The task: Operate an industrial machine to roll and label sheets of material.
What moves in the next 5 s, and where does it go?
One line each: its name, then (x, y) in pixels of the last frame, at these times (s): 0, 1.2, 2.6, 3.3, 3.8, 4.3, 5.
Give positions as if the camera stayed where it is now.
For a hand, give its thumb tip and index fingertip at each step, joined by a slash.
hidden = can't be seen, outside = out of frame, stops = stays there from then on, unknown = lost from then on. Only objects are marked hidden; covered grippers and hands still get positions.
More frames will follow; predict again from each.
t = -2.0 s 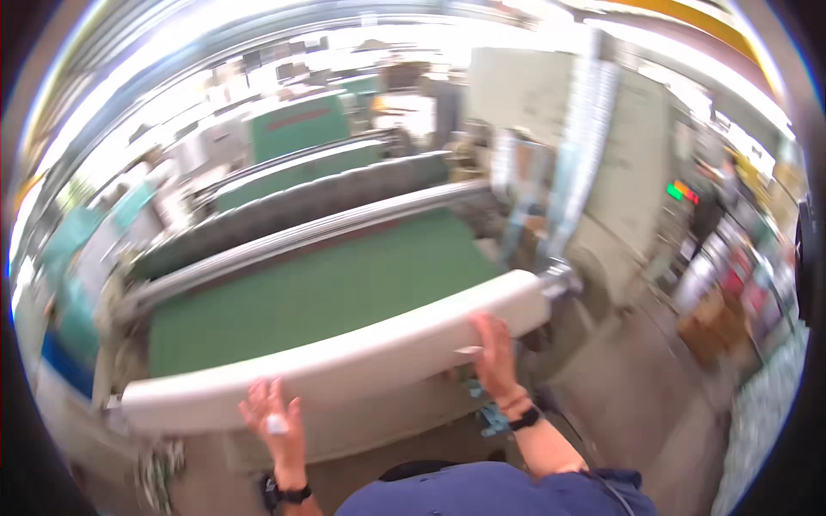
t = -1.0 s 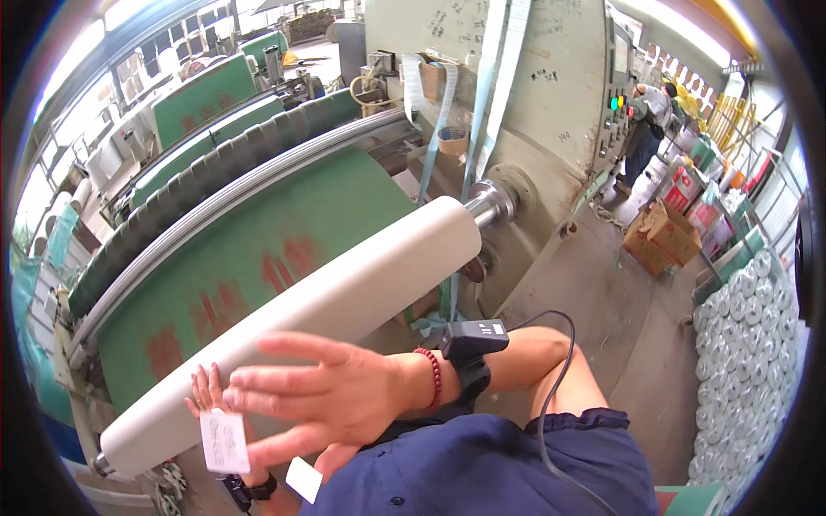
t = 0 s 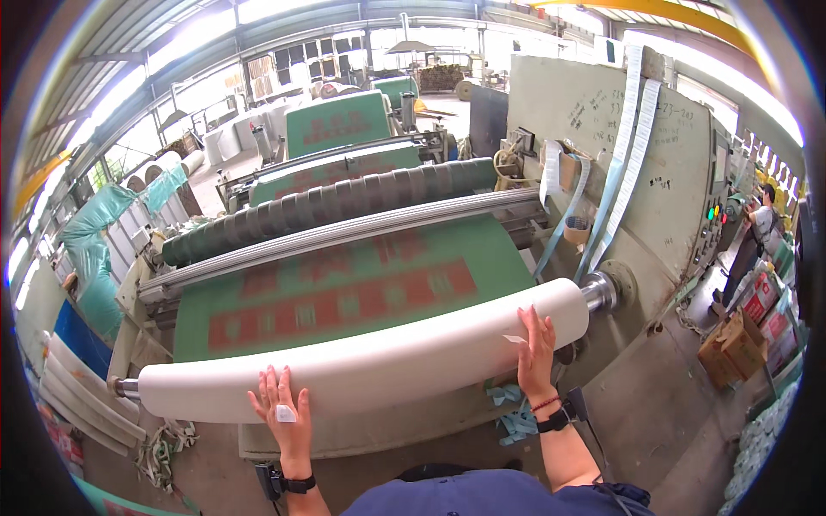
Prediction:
roll of green sheet with white backing: (368, 364) (365, 364) (347, 374) (365, 370) (371, 368) (371, 368) (365, 371)
white label sticker: (515, 339) (531, 342) (541, 346) stops
right hand: (522, 341)/(534, 305) (540, 344)/(553, 311) (551, 349)/(563, 316) stops

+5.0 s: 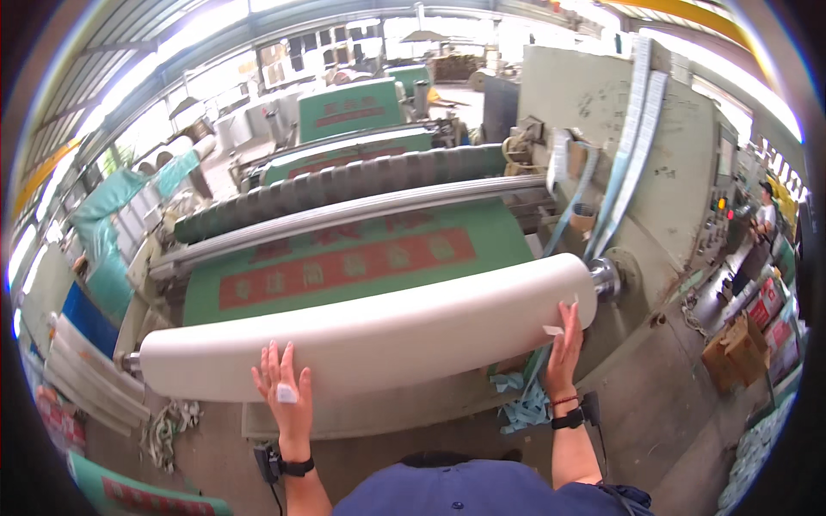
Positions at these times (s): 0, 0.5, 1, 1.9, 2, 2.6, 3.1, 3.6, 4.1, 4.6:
roll of green sheet with white backing: (374, 341) (334, 352) (396, 351) (452, 332) (459, 328) (460, 327) (451, 330) (435, 327) (410, 328) (466, 326)
white label sticker: (287, 393) (300, 405) (343, 406) (293, 347) (290, 351) (245, 327) (246, 327) (249, 332) (290, 254) (325, 239)
white label sticker: (574, 299) hidden hidden (587, 255) (591, 258) (585, 241) (585, 242) (580, 241) (594, 241) (480, 285)
white label sticker: (552, 330) (582, 315) (591, 315) (570, 283) (575, 287) (577, 261) (577, 263) hidden hidden hidden
left hand: (307, 369)/(289, 348) (318, 381)/(296, 359) (365, 385)/(341, 363) (314, 325)/(307, 310) (309, 329)/(303, 314) (269, 314)/(268, 307) (268, 314)/(267, 307) (273, 318)/(273, 309) (309, 275)/(297, 272) (330, 246)/(333, 235)
right hand: (562, 335)/(575, 303) (590, 321)/(600, 291) (602, 318)/(594, 292) (580, 280)/(591, 251) (581, 285)/(592, 256) (569, 269)/(581, 240) (574, 268)/(581, 240) (576, 267)/(579, 241) (576, 276)/(587, 253) (452, 322)/(478, 284)

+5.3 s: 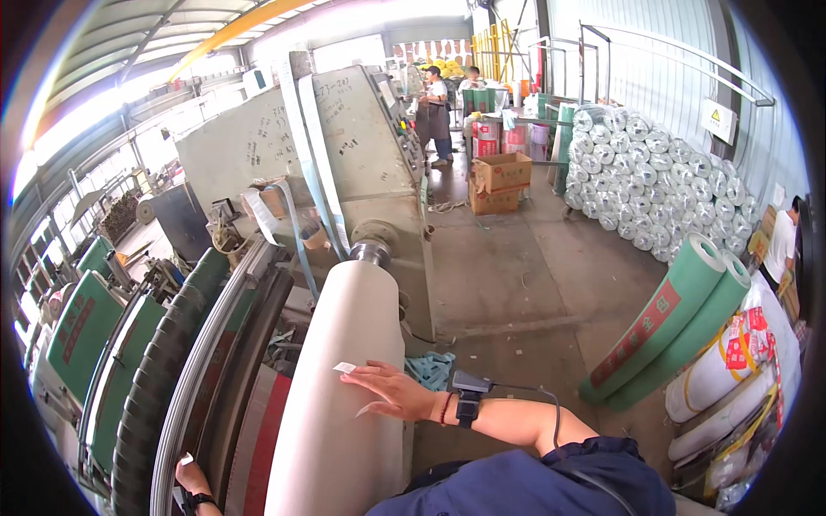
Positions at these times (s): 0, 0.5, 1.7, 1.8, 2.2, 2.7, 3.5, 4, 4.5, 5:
roll of green sheet with white backing: (342, 387) (338, 400) (325, 449) (329, 451) (316, 476) (327, 499) outside (314, 468) (342, 427) (344, 427)
white label sticker: (186, 459) (179, 455) outside outside outside hidden hidden outside outside (239, 512)
white label sticker: (345, 368) (368, 375) hidden hidden (282, 307) (305, 272) (412, 306) (275, 277) (447, 435) (432, 403)
white label sticker: (363, 410) (380, 419) (361, 352) (362, 345) (295, 327) (311, 296) (291, 303) (279, 308) (446, 448) (430, 418)
left hand: (188, 457)/(189, 459) (180, 454)/(182, 455) outside outside outside unknown
right hand: (366, 413)/(346, 377) (385, 419)/(370, 381) (367, 342)/(341, 317) (367, 336)/(343, 312) (302, 325)/(286, 306) (321, 299)/(311, 275) (429, 329)/(415, 306) (284, 307)/(276, 278) (447, 433)/(441, 440) (345, 424)/(329, 440)

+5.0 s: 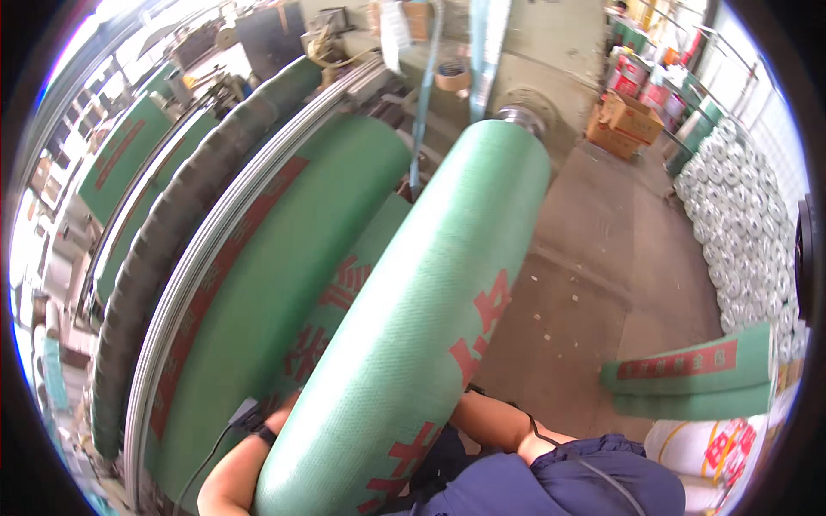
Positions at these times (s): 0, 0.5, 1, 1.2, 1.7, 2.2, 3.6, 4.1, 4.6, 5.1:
roll of green sheet with white backing: (407, 322) (377, 349) (337, 384) (330, 386) (334, 386) (275, 401) (362, 487) (609, 447) (698, 420) (712, 369)
white label sticker: (242, 419) (251, 403) outside (380, 507) outside hidden hidden hidden hidden (428, 450)
white label sticker: (516, 331) (521, 281) (351, 460) (355, 454) (350, 457) (350, 457) hidden hidden hidden hidden
white label sticker: (500, 344) (506, 296) (404, 437) (409, 437) (387, 344) (295, 392) hidden hidden hidden hidden
left hand: (348, 404)/(348, 396) (287, 413)/(271, 403) (372, 498)/(337, 496) (388, 476)/(347, 469) (393, 487)/(375, 472) outside/(330, 500) outside (606, 487)/(602, 466) (568, 432)/(568, 425) (440, 433)/(447, 433)
right hand: (411, 320)/(378, 328) (525, 280)/(493, 280) (419, 477)/(365, 473) (423, 475)/(376, 474) (448, 383)/(416, 378) (502, 226)/(513, 210) outside outside/(690, 514) (742, 429)/(759, 415) (539, 317)/(531, 305)

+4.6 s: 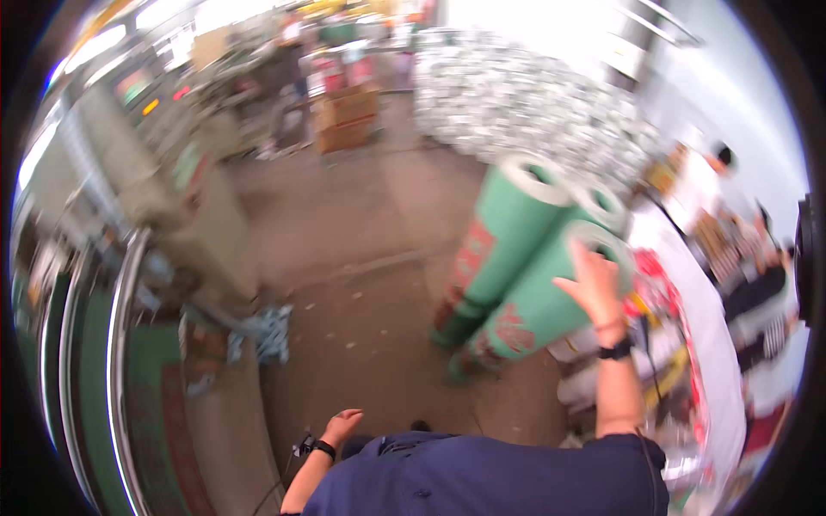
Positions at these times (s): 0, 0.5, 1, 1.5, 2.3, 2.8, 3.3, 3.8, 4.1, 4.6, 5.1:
roll of green sheet with white backing: (542, 303) (511, 251) (511, 251) (511, 251) (511, 251) (511, 251) (511, 251) hidden hidden hidden hidden
green printed sheet with white backing: (129, 413) (129, 413) (123, 393) (134, 392) (108, 454) (113, 410) (117, 366) (123, 412) (124, 408) (121, 405) (117, 398)
left hand: (357, 416)/(359, 410) (275, 470)/(285, 468) (240, 473)/(244, 466) outside unknown
right hand: (562, 281)/(578, 246) (230, 344)/(232, 338) (197, 333)/(197, 323) (221, 269)/(223, 273) (129, 442)/(113, 433) (117, 404)/(127, 397) (159, 136)/(165, 122) (159, 132)/(159, 122) (107, 172)/(102, 166) (101, 174)/(97, 166) (124, 188)/(120, 182)

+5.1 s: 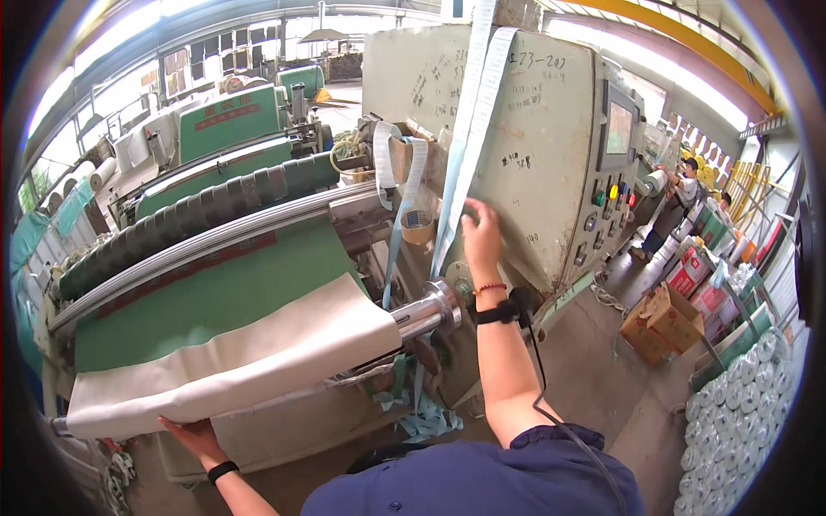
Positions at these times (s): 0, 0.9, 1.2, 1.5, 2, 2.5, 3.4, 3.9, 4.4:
green printed sheet with white backing: (226, 338) (230, 344) (221, 350) (205, 355) (191, 368) (191, 368) (234, 334) (216, 340) (212, 348)
white label sticker: hidden hidden hidden hidden (247, 449) (276, 454) (509, 254) (525, 264) (533, 262)
white label sticker: hidden (462, 230) (461, 225) (496, 240) (277, 495) (317, 502) (501, 300) (512, 307) (514, 303)
left hand: (159, 419)/(172, 397) (164, 420)/(179, 397) (160, 418)/(175, 398) (161, 427)/(176, 415) (266, 439)/(262, 415) (298, 460)/(302, 437) (273, 413)/(250, 393) (274, 415)/(247, 395) (291, 409)/(263, 389)
right hand: (465, 219)/(467, 203) (456, 231)/(461, 223) (463, 225)/(466, 224) (486, 253)/(500, 237) (279, 499)/(245, 458) (319, 505)/(275, 470) (499, 303)/(510, 268) (515, 307)/(518, 276) (519, 307)/(527, 270)

